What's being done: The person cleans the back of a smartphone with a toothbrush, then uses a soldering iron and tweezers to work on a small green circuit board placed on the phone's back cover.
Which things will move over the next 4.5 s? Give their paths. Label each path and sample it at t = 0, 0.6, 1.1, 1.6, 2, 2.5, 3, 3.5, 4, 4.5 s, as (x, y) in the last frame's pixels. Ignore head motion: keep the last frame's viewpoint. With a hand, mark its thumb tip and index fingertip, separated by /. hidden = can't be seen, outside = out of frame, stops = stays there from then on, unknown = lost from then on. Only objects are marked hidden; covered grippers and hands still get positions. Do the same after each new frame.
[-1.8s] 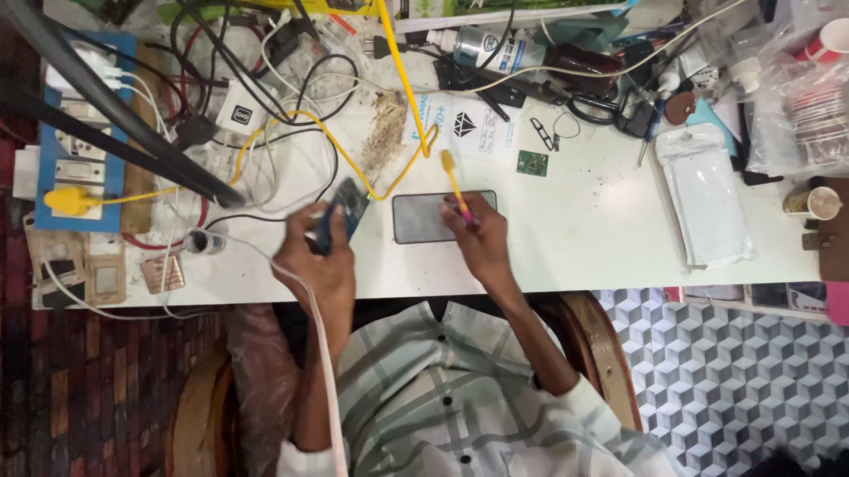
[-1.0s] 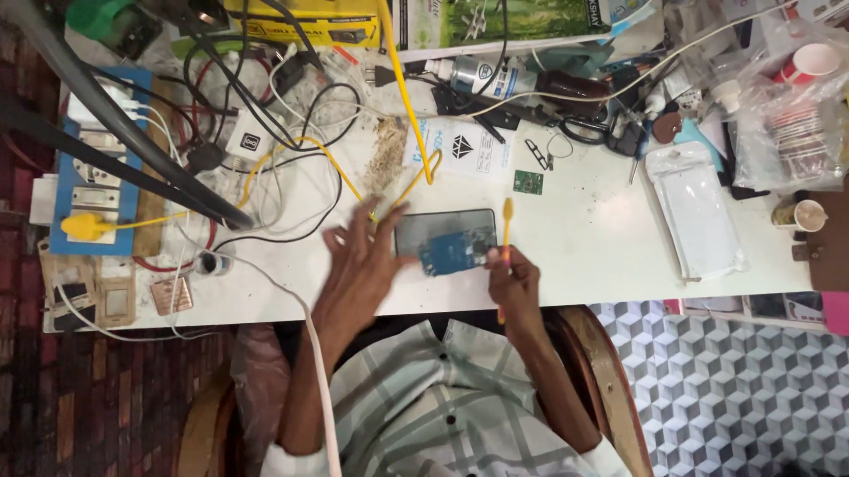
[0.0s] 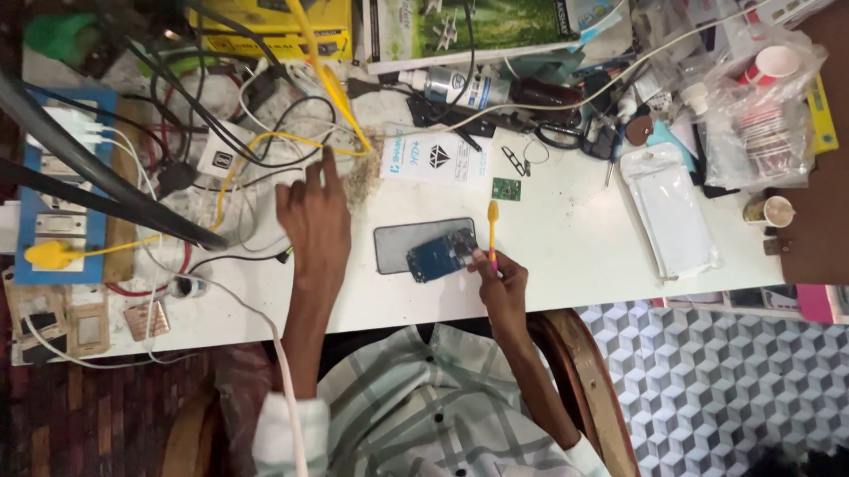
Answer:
yellow and pink toothbrush: (494, 252) (486, 251) (486, 242) (475, 268) (453, 270) (422, 275) (452, 258) (448, 260) (469, 256) (452, 262)
blue circuit board with black backside: (442, 254) (436, 247) (429, 253) (419, 248) (421, 252) (412, 255) (408, 260) (410, 264) (399, 256) (417, 272)
left hand: (337, 193)/(331, 153) (420, 263)/(415, 243) (409, 258)/(410, 262) (399, 259)/(403, 257) (405, 264)/(409, 261) (393, 268)/(398, 265) (387, 271)/(394, 265) (391, 272)/(398, 266) (380, 268)/(386, 258) (416, 279)/(411, 262)
right hand: (477, 253)/(471, 273) (469, 255)/(461, 266) (485, 259)/(480, 251) (452, 281)/(475, 269) (461, 277)/(453, 292) (430, 275)/(428, 297) (450, 261)/(448, 282) (444, 261)/(443, 283) (451, 271)/(455, 268) (439, 267)/(446, 260)

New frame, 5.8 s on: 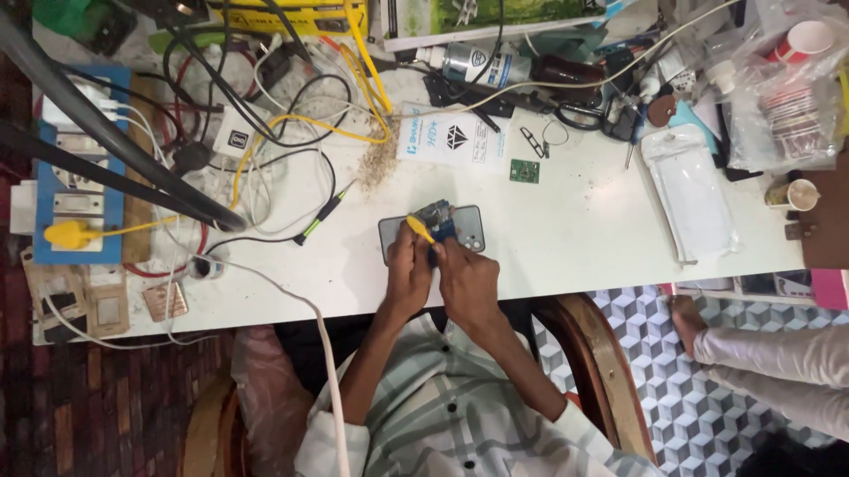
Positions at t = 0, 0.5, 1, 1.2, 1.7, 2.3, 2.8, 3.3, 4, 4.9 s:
yellow and pink toothbrush: (436, 246) (465, 234) (504, 225) (486, 236) (424, 274) (428, 279) (429, 281) (446, 267) (481, 240) (431, 273)
blue circuit board with black backside: (434, 223) (408, 230) (441, 227) (431, 236) (426, 231) (426, 226) (424, 234) (420, 232) (426, 239) (413, 228)
left hand: (422, 234)/(432, 216) (394, 225)/(404, 208) (418, 245)/(414, 226) (404, 241)/(409, 229) (393, 241)/(406, 227) (395, 240)/(407, 226) (392, 244)/(405, 234) (391, 244)/(404, 232) (395, 246)/(400, 235) (395, 232)/(409, 223)
right hand: (442, 243)/(447, 258) (460, 234)/(461, 243) (479, 222)/(484, 220) (472, 229)/(473, 226) (426, 270)/(430, 292) (435, 267)/(444, 296) (433, 272)/(441, 299) (453, 257)/(457, 289) (472, 255)/(472, 240) (437, 266)/(435, 291)

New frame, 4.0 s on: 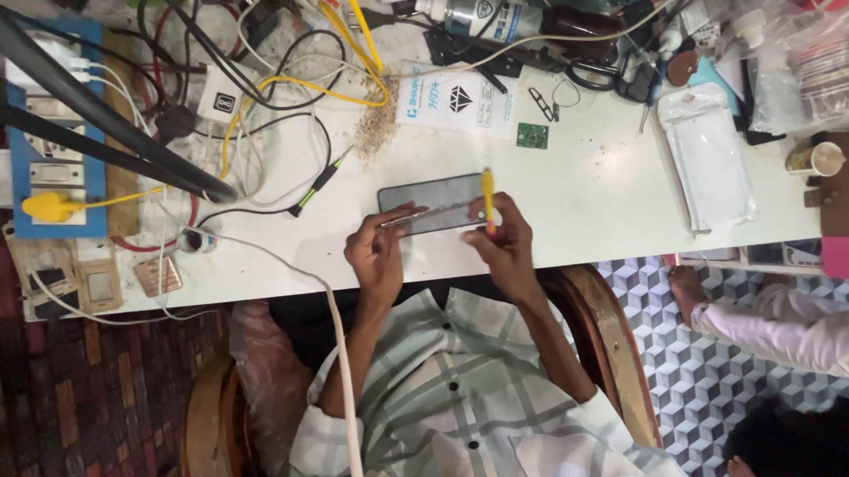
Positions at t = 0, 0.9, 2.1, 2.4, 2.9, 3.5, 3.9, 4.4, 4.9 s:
yellow and pink toothbrush: (490, 216) (436, 251) (446, 240) (415, 261) (490, 246) (510, 225) (534, 233) (466, 247) (441, 250)
blue circuit board with black backside: (431, 215) (417, 204) (409, 218) (397, 226) (436, 245) (437, 239) (429, 219) (417, 217) (425, 216)
left hand: (398, 223)/(403, 211) (398, 209)/(413, 198) (396, 227)/(404, 211) (391, 233)/(392, 222) (410, 264)/(396, 262) (426, 246)/(416, 244) (420, 225)/(417, 220) (409, 229)/(412, 219) (407, 230)/(414, 218)
right hand: (479, 232)/(480, 216) (443, 244)/(440, 270) (453, 231)/(453, 265) (431, 255)/(441, 288) (452, 261)/(467, 238) (497, 218)/(489, 230) (542, 224)/(521, 211) (477, 265)/(469, 235) (455, 269)/(445, 244)

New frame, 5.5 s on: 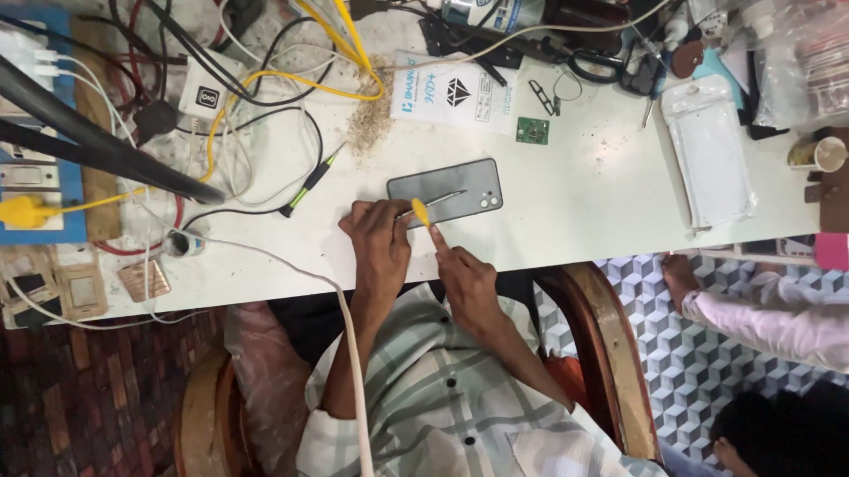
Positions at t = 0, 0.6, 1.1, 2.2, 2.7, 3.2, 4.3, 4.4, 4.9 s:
yellow and pink toothbrush: (435, 236) (444, 233) (438, 234) (453, 220) (455, 222) (527, 168) (515, 196) (541, 175) (491, 226)
blue circuit board with black backside: (430, 203) (435, 206) (433, 203) (426, 199) (463, 165) (502, 146) (503, 171) stops
left hand: (404, 220)/(410, 210) (410, 217)/(414, 210) (408, 219)/(414, 212) (409, 214)/(417, 202) (425, 207)/(440, 168) (455, 189)/(479, 147) (451, 207)/(480, 168) (448, 215)/(479, 176) (454, 219)/(477, 185)
right hand: (441, 262)/(435, 228) (453, 265)/(447, 222) (450, 266)/(444, 227) (457, 256)/(459, 213) (466, 237)/(467, 205) (511, 208)/(528, 167) (508, 214)/(521, 185) (525, 211)/(550, 173) (496, 253)/(502, 221)

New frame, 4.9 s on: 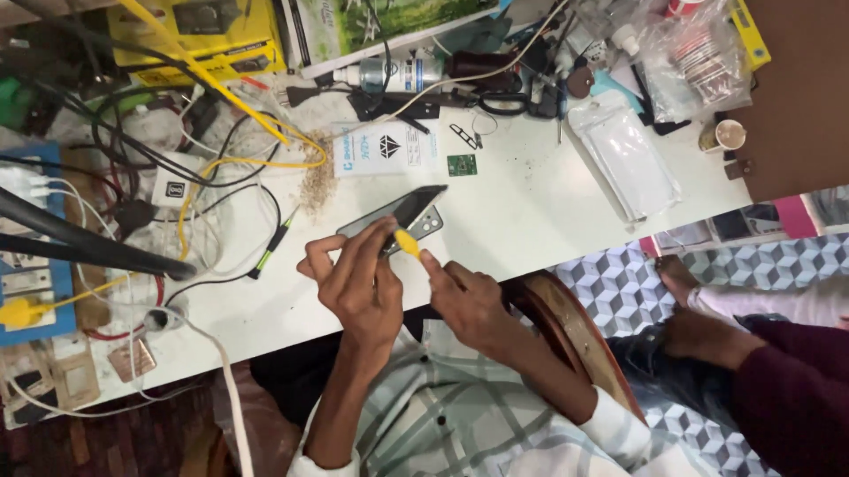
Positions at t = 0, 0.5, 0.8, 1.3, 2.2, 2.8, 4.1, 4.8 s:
yellow and pink toothbrush: (427, 261) (454, 225) (492, 206) (474, 188) (447, 209) (424, 262) (437, 244) (425, 247)
blue circuit board with black backside: (411, 213) (401, 220) (414, 237) (419, 210) (408, 224) (375, 217) (361, 222) (363, 219)
left hand: (378, 258)/(387, 226) (374, 262)/(382, 227) (398, 249)/(396, 240) (395, 255)/(385, 228) (391, 231)/(396, 225) (358, 230)/(366, 213) (340, 229)/(351, 216) (338, 230)/(348, 217)
right hand: (440, 284)/(432, 254) (453, 258)/(461, 217) (467, 226)/(462, 209) (456, 202)/(452, 202) (428, 223)/(426, 214) (429, 264)/(417, 265) (441, 246)/(436, 263) (424, 250)/(422, 262)

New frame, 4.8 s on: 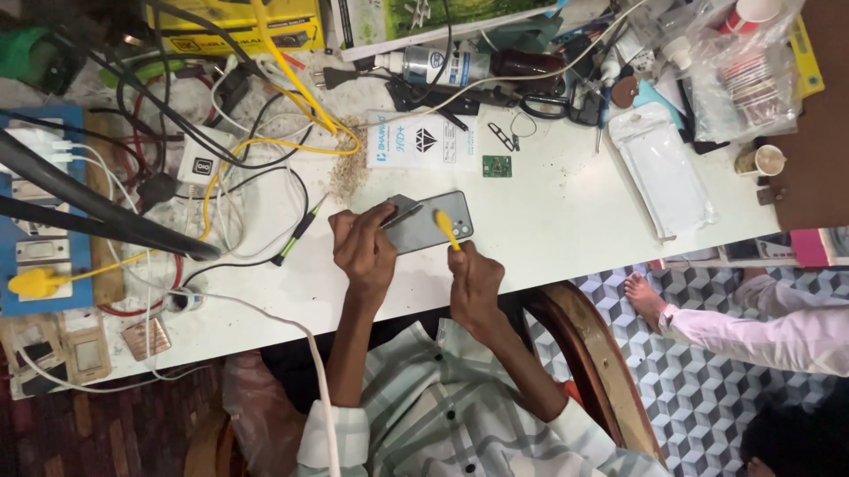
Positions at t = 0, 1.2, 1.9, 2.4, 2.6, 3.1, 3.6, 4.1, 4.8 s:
yellow and pink toothbrush: (456, 246) (436, 286) (481, 252) (464, 229) (470, 237) (432, 256) (423, 268) (435, 261) (473, 234)
blue circuit board with black backside: (398, 212) (401, 248) (427, 263) (426, 233) (414, 224) (417, 222) (410, 224) (410, 229) (395, 235)
left hand: (371, 221)/(384, 208) (378, 262)/(393, 239) (415, 269)/(405, 262) (393, 245)/(403, 226) (377, 240)/(390, 218) (377, 246)/(390, 224) (372, 247)/(385, 225) (372, 248)/(387, 227) (365, 244)/(377, 229)
right hand: (457, 250)/(450, 261) (441, 283)/(438, 284) (445, 261)/(455, 249) (454, 230)/(457, 220) (455, 240)/(461, 232) (436, 261)/(433, 284) (431, 266)/(435, 286) (441, 264)/(440, 284) (473, 239)/(465, 254)

